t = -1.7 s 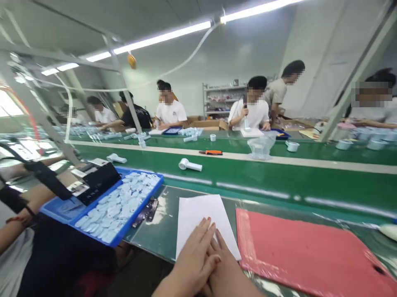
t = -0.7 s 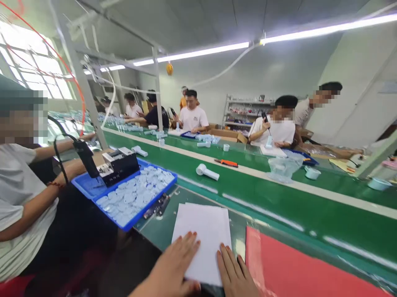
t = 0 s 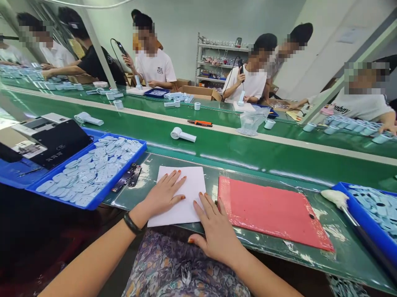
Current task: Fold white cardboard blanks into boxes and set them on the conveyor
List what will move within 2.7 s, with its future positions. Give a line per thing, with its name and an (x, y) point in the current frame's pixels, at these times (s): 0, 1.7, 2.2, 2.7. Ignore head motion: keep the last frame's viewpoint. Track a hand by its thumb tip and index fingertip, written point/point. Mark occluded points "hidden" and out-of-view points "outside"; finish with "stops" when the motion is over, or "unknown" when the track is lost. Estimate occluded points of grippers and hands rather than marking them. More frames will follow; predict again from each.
white cardboard sheet: (178, 195) (178, 195) (163, 209) (110, 237)
left hand: (184, 196)/(186, 179) (137, 233)/(152, 232) (146, 239)/(157, 221) (84, 278)/(99, 254)
right hand: (188, 237)/(191, 205) (192, 227)/(184, 215) unknown

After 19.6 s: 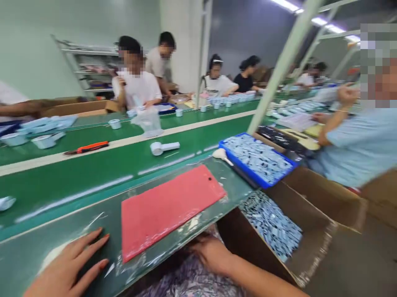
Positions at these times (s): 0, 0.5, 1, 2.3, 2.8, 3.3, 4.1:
light blue handheld fan body: (164, 148) (164, 148) (165, 147) (158, 209) (166, 214) (165, 218) (147, 150)
small light blue cover piece: hidden hidden hidden (166, 202) (170, 207) (169, 213) hidden
right hand: (199, 259)/(193, 255) (241, 153)/(240, 153) (239, 148)/(238, 147) (168, 202)/(161, 198) (170, 216)/(162, 202) (171, 220)/(163, 209) (234, 150)/(234, 148)

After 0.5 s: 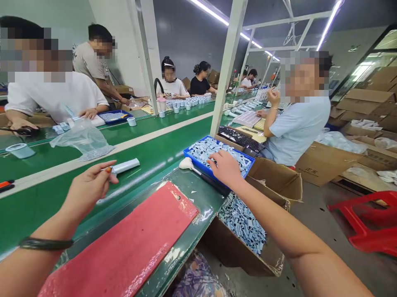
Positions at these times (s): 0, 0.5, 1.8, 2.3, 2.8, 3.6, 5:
light blue handheld fan body: (122, 168) (122, 170) (112, 271) (126, 274) (125, 281) (87, 184) (71, 197)
small light blue cover piece: hidden hidden (123, 257) (129, 264) (130, 272) hidden hidden
left hand: (106, 168)/(112, 163) (119, 171)/(117, 167) (106, 270)/(116, 268) (111, 290)/(118, 284) (118, 295)/(124, 277) (81, 180)/(91, 185) (129, 267)/(120, 268)
right hand: (208, 162)/(208, 161) (206, 155)/(205, 154) (127, 256)/(115, 253) (132, 275)/(117, 259) (136, 280)/(121, 268) (201, 159)/(201, 156) (158, 219)/(159, 216)

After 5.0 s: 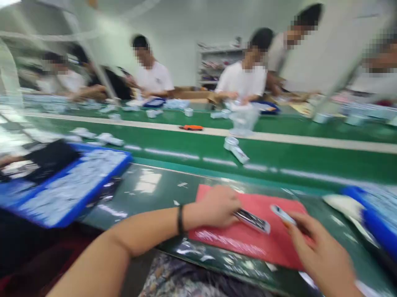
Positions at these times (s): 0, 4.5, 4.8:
light blue handheld fan body: (246, 217) (219, 143) (219, 143)
light blue handheld fan body: (110, 139) (226, 198) (239, 218)
small light blue cover piece: hidden (264, 201) (283, 202)
left hand: (239, 222)/(233, 215) (245, 219)/(251, 214) (222, 220)/(231, 214)
right hand: (284, 222)/(280, 218) (257, 197)/(256, 192) (288, 207)/(277, 192)

